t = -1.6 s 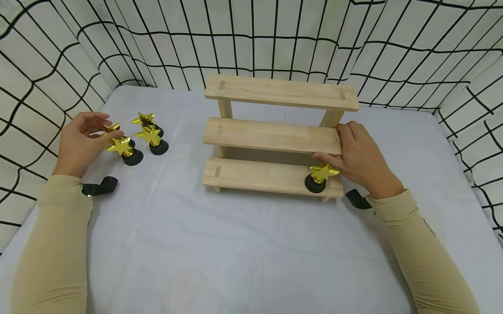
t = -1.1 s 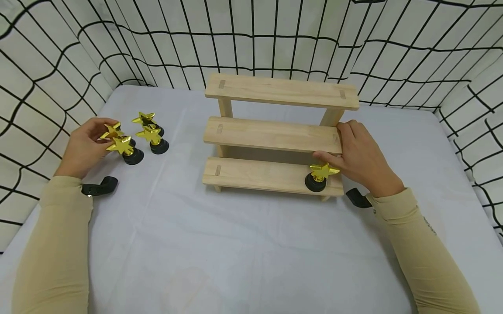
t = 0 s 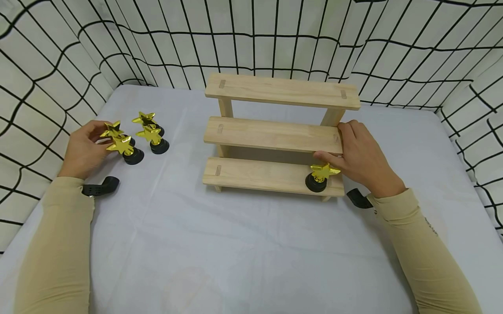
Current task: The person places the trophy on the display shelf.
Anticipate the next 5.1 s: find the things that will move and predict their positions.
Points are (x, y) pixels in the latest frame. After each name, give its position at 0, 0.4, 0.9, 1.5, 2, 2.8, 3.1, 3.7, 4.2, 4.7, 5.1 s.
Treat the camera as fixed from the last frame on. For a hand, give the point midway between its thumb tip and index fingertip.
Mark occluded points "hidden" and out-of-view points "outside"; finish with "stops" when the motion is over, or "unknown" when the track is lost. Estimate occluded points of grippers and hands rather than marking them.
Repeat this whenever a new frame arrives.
gold star trophy with black base: (118, 133) (117, 132) (114, 130) (105, 124) (96, 120) (97, 118) (102, 118) (106, 114) (112, 110) (126, 107) (140, 111)
left hand: (110, 136) (109, 134) (106, 131) (101, 125) (91, 119) (92, 117) (98, 116) (101, 114) (107, 110) (121, 109) (133, 115)

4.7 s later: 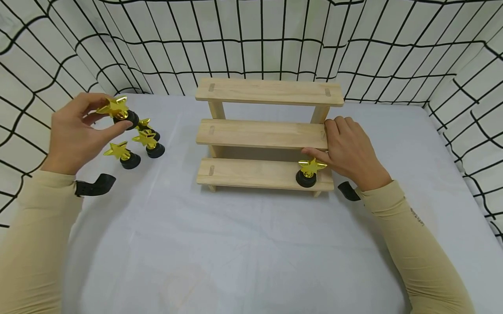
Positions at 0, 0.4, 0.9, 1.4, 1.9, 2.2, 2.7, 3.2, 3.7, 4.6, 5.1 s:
gold star trophy with black base: (120, 113) (133, 116) (149, 124) (162, 132) (182, 143) (190, 147) (202, 154) (214, 160) (223, 166) (227, 167) (227, 166)
left hand: (116, 115) (128, 120) (141, 127) (154, 136) (176, 147) (185, 151) (193, 159) (207, 164) (215, 167) (219, 169) (219, 168)

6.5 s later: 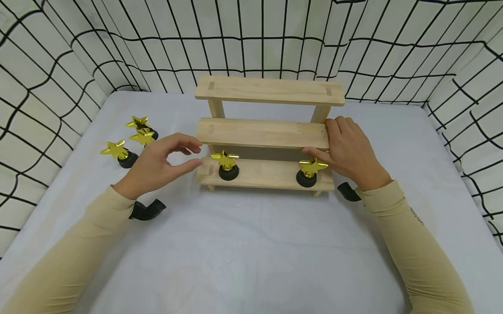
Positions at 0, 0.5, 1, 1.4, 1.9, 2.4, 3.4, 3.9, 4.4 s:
left hand: (191, 156) (163, 137) (133, 122) (112, 120) (111, 130) (113, 142) (118, 152) stops

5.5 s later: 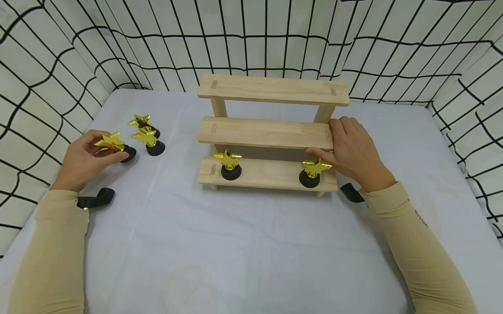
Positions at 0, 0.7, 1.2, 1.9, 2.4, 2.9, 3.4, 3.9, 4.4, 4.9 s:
gold star trophy with black base: (117, 147) (106, 140) (100, 131) (118, 122) (128, 116) (140, 114) (155, 113) (173, 109) (193, 107) (215, 105)
left hand: (114, 149) (105, 143) (98, 135) (116, 127) (124, 120) (137, 119) (152, 118) (168, 115) (186, 113) (210, 112)

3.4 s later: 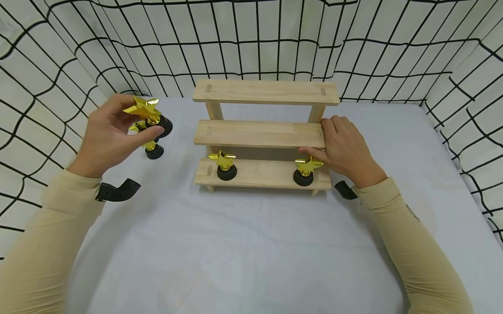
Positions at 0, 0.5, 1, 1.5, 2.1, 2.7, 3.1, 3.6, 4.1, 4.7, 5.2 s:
gold star trophy with black base: (152, 117) (168, 112) (186, 109) (207, 107) (234, 111) (261, 109) (279, 109) (293, 116) (304, 114) (309, 117) (311, 121)
left hand: (149, 121) (164, 118) (181, 116) (202, 114) (228, 115) (254, 114) (274, 113) (289, 117) (299, 115) (305, 118) (306, 124)

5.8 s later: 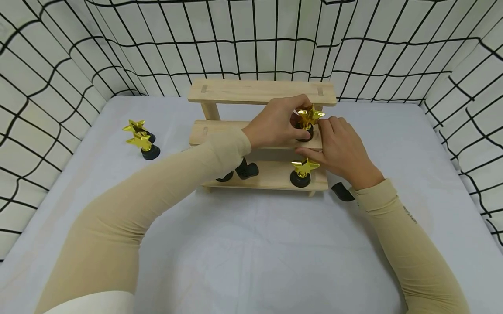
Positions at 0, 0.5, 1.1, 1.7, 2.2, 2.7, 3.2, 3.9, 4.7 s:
left hand: (301, 126) (297, 125) (269, 111) (213, 82) (162, 73) (134, 85) (125, 103) (127, 127) (130, 135)

